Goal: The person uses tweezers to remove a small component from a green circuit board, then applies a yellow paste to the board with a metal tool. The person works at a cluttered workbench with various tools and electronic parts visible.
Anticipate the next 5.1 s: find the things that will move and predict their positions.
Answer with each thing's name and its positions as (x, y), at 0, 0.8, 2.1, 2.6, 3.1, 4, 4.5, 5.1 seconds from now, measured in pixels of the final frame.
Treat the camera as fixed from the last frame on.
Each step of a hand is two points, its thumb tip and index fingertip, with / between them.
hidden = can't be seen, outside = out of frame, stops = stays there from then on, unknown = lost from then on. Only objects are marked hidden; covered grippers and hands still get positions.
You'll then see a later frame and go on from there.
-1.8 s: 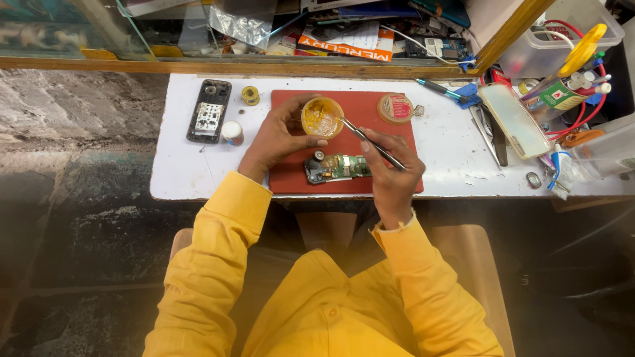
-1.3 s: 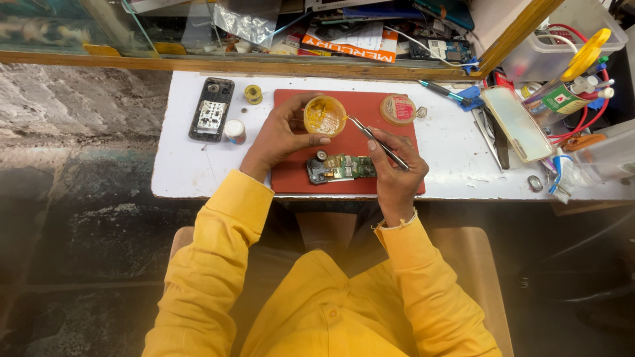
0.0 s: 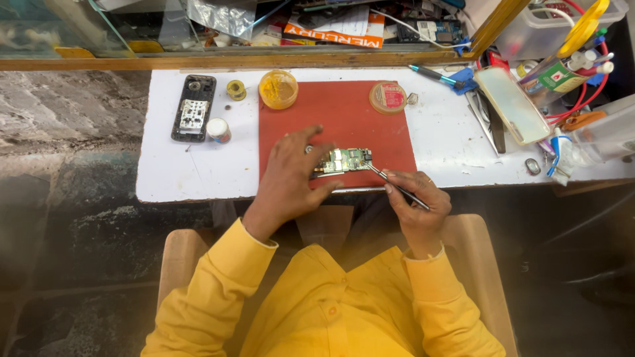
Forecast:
curved metal tweezers: (398, 186) (399, 190) (389, 196) (388, 196) (390, 196) (405, 187) (393, 193) (397, 190)
right hand: (388, 186)/(391, 175) (390, 192)/(393, 180) (380, 194)/(382, 187) (377, 195)/(380, 187) (381, 195)/(383, 189) (397, 189)/(399, 178) (384, 192)/(387, 183) (388, 188)/(390, 181)

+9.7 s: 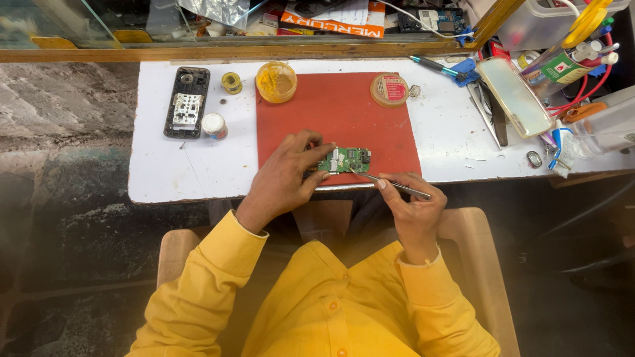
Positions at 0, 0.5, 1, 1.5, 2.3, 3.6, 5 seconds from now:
curved metal tweezers: (391, 184) (394, 185) (400, 184) (385, 199) (387, 198) (387, 197) (389, 192)
right hand: (381, 182)/(383, 176) (383, 182)/(386, 176) (388, 178)/(392, 174) (378, 192)/(382, 184) stops

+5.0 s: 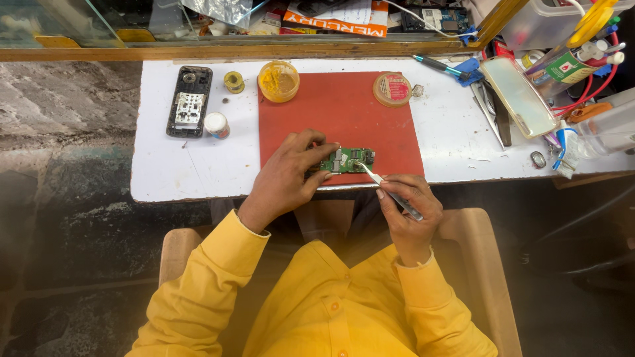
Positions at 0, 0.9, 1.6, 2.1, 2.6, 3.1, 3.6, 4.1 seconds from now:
curved metal tweezers: (391, 192) (392, 191) (386, 194) (392, 194) (390, 193) (389, 196) (388, 197) (415, 189)
right hand: (380, 190)/(384, 185) (385, 190)/(389, 182) (378, 188)/(380, 181) (386, 187)/(388, 182) (384, 187)/(386, 182) (381, 190)/(387, 185) (381, 192)/(385, 187) (410, 186)/(415, 179)

